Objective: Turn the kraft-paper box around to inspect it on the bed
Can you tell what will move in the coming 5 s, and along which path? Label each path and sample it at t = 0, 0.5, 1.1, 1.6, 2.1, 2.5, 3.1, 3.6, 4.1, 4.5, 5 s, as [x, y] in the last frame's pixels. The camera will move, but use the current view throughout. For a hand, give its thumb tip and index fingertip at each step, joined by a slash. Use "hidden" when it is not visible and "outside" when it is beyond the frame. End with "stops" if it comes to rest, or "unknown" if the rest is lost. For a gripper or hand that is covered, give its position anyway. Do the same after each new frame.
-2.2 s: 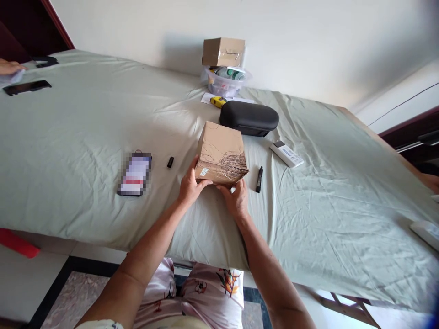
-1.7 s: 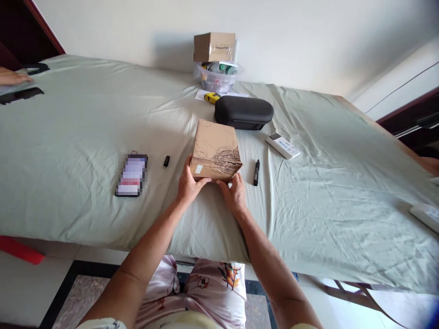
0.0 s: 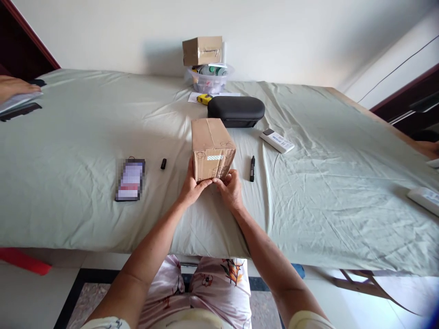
right hand: [212, 177]/[224, 176] [212, 178]/[223, 175] [211, 178]/[220, 178] [211, 180]/[217, 179] [221, 177]/[228, 162] [222, 176]/[223, 167] [230, 174]/[234, 158] [234, 175]/[232, 167] [231, 175]/[228, 168] [233, 173]/[230, 167] [244, 171]/[238, 165]

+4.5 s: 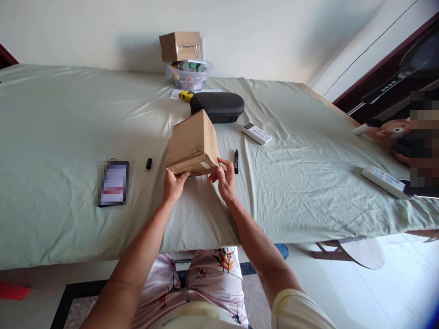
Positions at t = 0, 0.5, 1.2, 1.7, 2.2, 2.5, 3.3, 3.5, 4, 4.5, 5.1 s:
scribbled kraft-paper box: [193, 144] [199, 145] [197, 145] [196, 148] [201, 146] [202, 147] [191, 146] [186, 149] [195, 149] [199, 150] [199, 151]
left hand: [188, 170]/[179, 162] [193, 176]/[185, 178] [190, 176]/[183, 171] [186, 173]/[181, 173] [180, 175]/[180, 172] [176, 176]/[182, 172] [168, 164]/[169, 163] [168, 166]/[173, 163] [181, 166]/[173, 151] [185, 169]/[184, 154] [185, 170]/[185, 155]
right hand: [218, 167]/[215, 161] [228, 163]/[223, 158] [228, 163]/[221, 160] [209, 168]/[216, 173] [208, 175]/[215, 173] [209, 173]/[217, 173] [198, 181]/[203, 178] [203, 182]/[208, 164] [202, 180]/[206, 166] [204, 178]/[207, 161] [205, 179]/[211, 160]

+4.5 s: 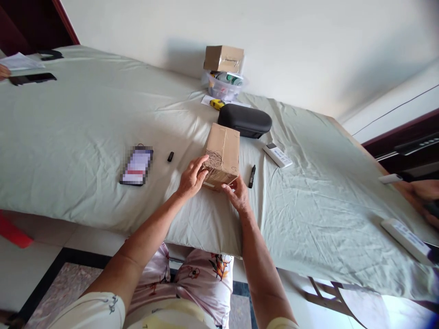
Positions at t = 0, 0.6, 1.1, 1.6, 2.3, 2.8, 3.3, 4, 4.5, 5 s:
right hand: [220, 183]/[226, 168] [221, 184]/[229, 169] [216, 186]/[226, 169] [213, 187]/[224, 169] [211, 191]/[225, 166] [209, 190]/[222, 166] [228, 182]/[227, 165] [215, 187]/[227, 163] [220, 182]/[222, 174] [218, 180]/[219, 172]

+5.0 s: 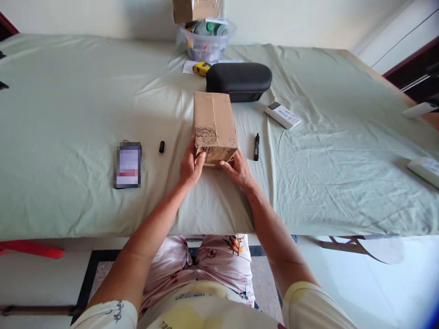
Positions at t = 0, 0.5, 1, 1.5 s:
black marker pen: [257, 147] [257, 147] [256, 146] [222, 178]
left hand: [202, 152]/[197, 138] [202, 155]/[193, 130] [204, 155]/[199, 135] [209, 159]/[199, 135]
right hand: [219, 162]/[219, 152] [247, 152]/[249, 145] [243, 146]/[253, 138] [214, 188]/[212, 176]

